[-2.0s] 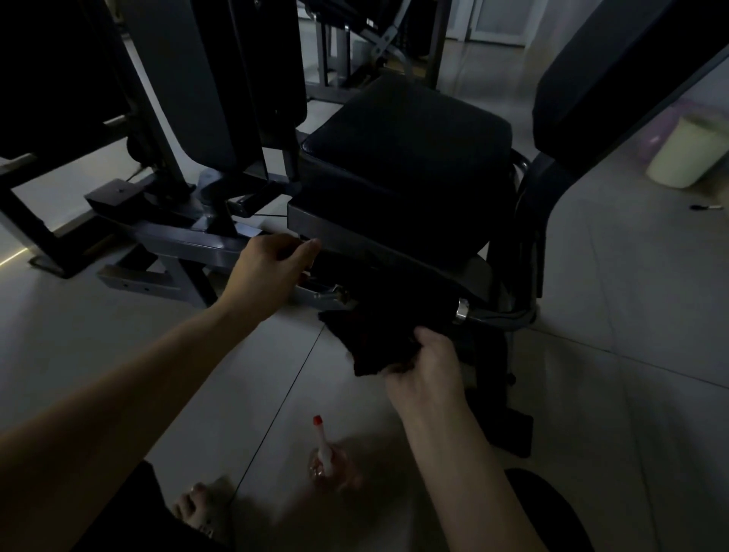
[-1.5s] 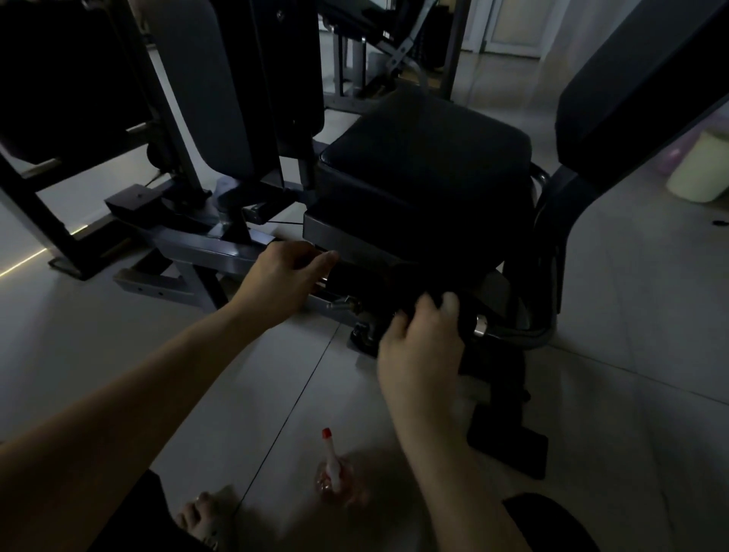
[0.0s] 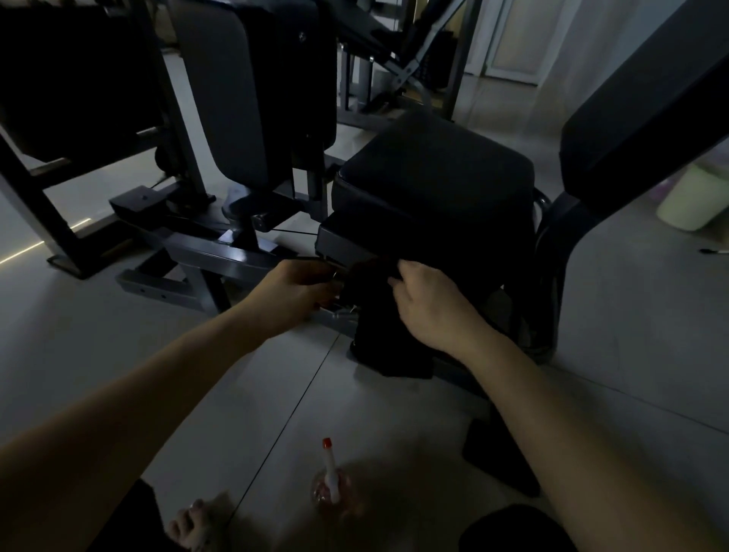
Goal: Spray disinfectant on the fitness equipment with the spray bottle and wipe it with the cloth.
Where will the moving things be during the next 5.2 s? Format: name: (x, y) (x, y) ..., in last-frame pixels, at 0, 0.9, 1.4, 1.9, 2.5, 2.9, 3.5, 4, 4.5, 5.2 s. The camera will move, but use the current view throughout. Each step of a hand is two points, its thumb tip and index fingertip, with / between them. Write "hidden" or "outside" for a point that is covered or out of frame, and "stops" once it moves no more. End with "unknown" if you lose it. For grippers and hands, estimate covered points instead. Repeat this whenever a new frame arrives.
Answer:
black cloth: (385, 321) (364, 300) (422, 304) (416, 323) (449, 347) (455, 344) (455, 419) (463, 365) (458, 360) (466, 316)
left hand: (334, 287)/(342, 292) (336, 286)/(350, 285) (337, 288)/(347, 285) (333, 288)/(341, 289) (368, 305)/(367, 265) (395, 322)/(394, 292) stops
right hand: (398, 280)/(404, 301) (348, 293)/(350, 277) (415, 274)/(411, 271) (428, 318)/(427, 302) (459, 338)/(469, 317) (477, 325)/(491, 305) (486, 387)/(471, 384) (475, 364)/(465, 355) (470, 366)/(461, 354) (454, 334)/(460, 306)

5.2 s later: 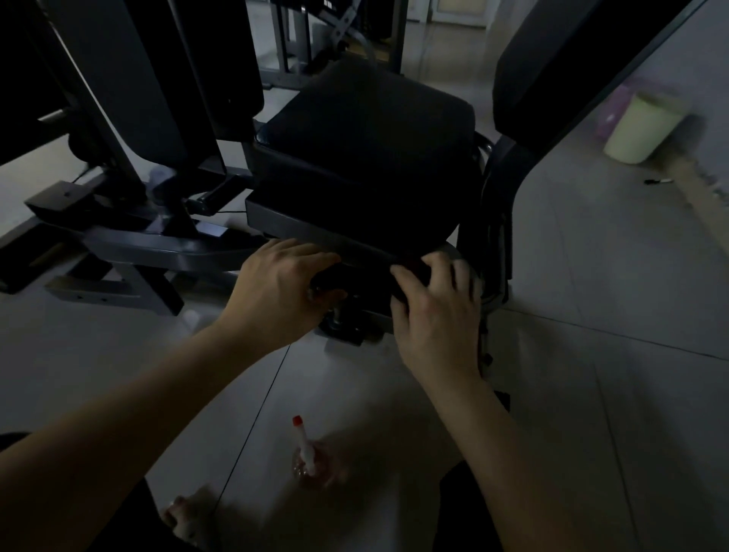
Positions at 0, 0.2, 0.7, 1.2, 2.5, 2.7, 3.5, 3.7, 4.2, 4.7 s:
black cloth: (410, 277) (395, 276) (374, 287) (326, 267) (293, 314) (348, 329) (505, 282) (478, 287) (493, 314) (465, 303)
left hand: (339, 290)/(338, 260) (338, 293)/(338, 262) (335, 292)/(340, 264) (336, 286)/(309, 258) (271, 257)/(290, 245) (275, 250)/(291, 245) (431, 210)/(455, 203) (456, 269)/(449, 246) (490, 291)/(479, 283) (436, 290)/(413, 263)
right hand: (399, 296)/(404, 267) (393, 286)/(395, 269) (387, 306)/(376, 272) (337, 281)/(322, 254) (311, 299)/(305, 289) (372, 312)/(361, 299) (518, 245)/(508, 253) (498, 281)/(510, 293) (500, 274)/(500, 288) (483, 278)/(479, 290)

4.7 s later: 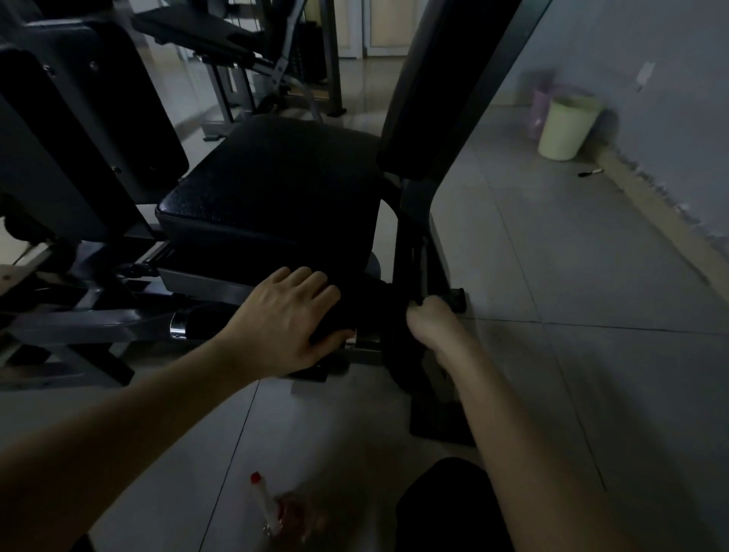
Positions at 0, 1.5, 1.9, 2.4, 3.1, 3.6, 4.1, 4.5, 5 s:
black cloth: (399, 328) (410, 305) (406, 282) (410, 303) (420, 313) (414, 306) (361, 358) (388, 356) (418, 304)
left hand: (351, 325)/(330, 302) (358, 343)/(329, 325) (359, 345)/(330, 321) (357, 349)/(333, 323) (351, 352)/(332, 321) (353, 353)/(334, 318) (339, 347)/(325, 328) (329, 343)/(320, 330) (332, 348)/(324, 328)
right hand: (408, 301)/(411, 312) (404, 297)/(405, 303) (409, 249)/(417, 254) (404, 293)/(413, 302) (407, 280)/(420, 294) (406, 277)/(415, 289) (372, 322)/(362, 333) (391, 346)/(387, 377) (398, 276)/(409, 270)

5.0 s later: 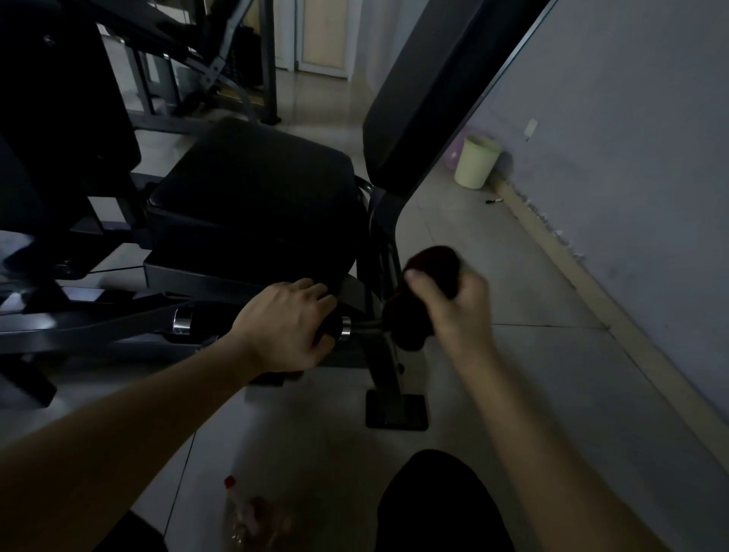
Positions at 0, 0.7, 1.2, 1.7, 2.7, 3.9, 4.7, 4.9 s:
black cloth: (421, 294) (384, 333) (380, 301) (382, 289) (378, 332) (348, 341) (383, 291) (383, 316)
right hand: (409, 271)/(411, 267) (402, 303)/(397, 310) (379, 273)/(379, 280) (371, 267)/(383, 270) (387, 296)/(388, 307) (363, 307)/(371, 331) (374, 262)/(382, 268) (380, 283)/(388, 295)

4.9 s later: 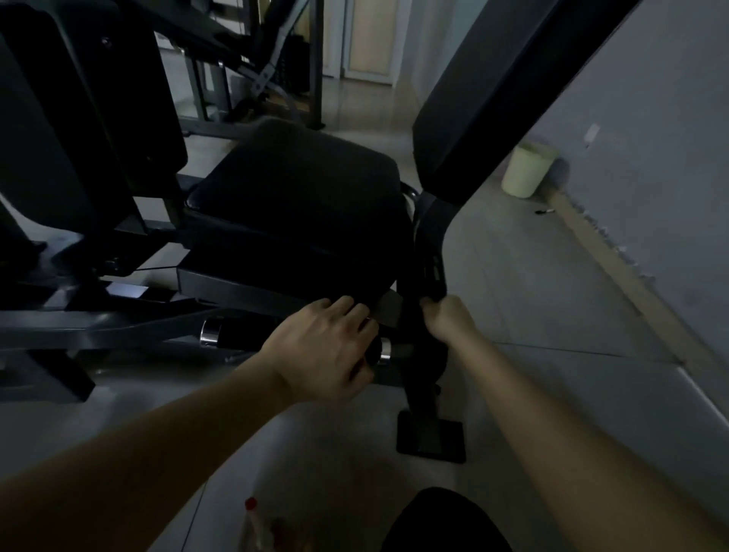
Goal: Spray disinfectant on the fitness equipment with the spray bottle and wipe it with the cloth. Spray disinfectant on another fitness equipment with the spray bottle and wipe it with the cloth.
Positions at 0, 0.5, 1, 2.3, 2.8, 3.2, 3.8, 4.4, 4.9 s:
black cloth: (424, 336) (401, 359) (326, 497) hidden hidden hidden outside outside outside
pink spray bottle with red and white trigger: (262, 530) (262, 530) (262, 530) (346, 306) hidden hidden outside outside outside
left hand: (371, 363)/(357, 341) (371, 362)/(357, 340) (341, 524)/(353, 430) unknown
right hand: (421, 300)/(429, 313) (412, 355)/(403, 378) (321, 450)/(319, 470) unknown

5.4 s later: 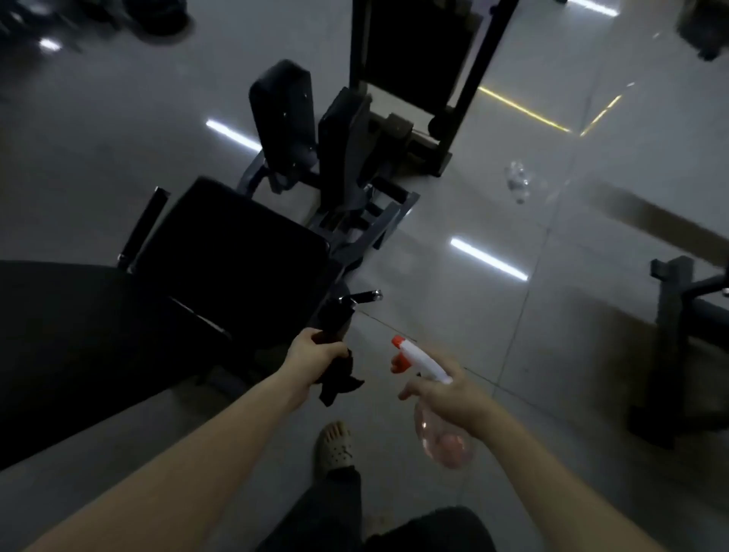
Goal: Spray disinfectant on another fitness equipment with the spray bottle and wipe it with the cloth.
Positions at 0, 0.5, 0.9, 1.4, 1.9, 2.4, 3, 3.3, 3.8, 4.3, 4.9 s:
black cloth: (336, 370) (344, 345) (346, 337) (348, 337) (338, 372) (325, 408) (333, 383) (338, 376) (351, 373) (344, 374) (311, 385)
pink spray bottle with red and white trigger: (436, 407) (423, 307) (420, 291) (415, 310) (398, 346) (367, 374) (370, 306) (385, 285) (418, 298) (401, 338) (369, 358)
left hand: (353, 350)/(338, 347) (352, 344)/(322, 320) (348, 336)/(319, 323) (351, 336)/(320, 322) (341, 366)/(326, 364) (321, 393)/(322, 392) (329, 369)/(327, 371) (334, 363)/(333, 364) (350, 358)/(349, 359) (337, 374)/(338, 365) (321, 382)/(309, 380)
right hand: (413, 385)/(396, 354) (398, 309)/(393, 307) (396, 294)/(399, 298) (394, 313)/(394, 313) (375, 350)/(378, 349) (340, 375)/(347, 377) (333, 328)/(340, 324) (355, 303)/(358, 303) (394, 306)/(387, 305) (387, 331)/(380, 331) (353, 356)/(346, 357)

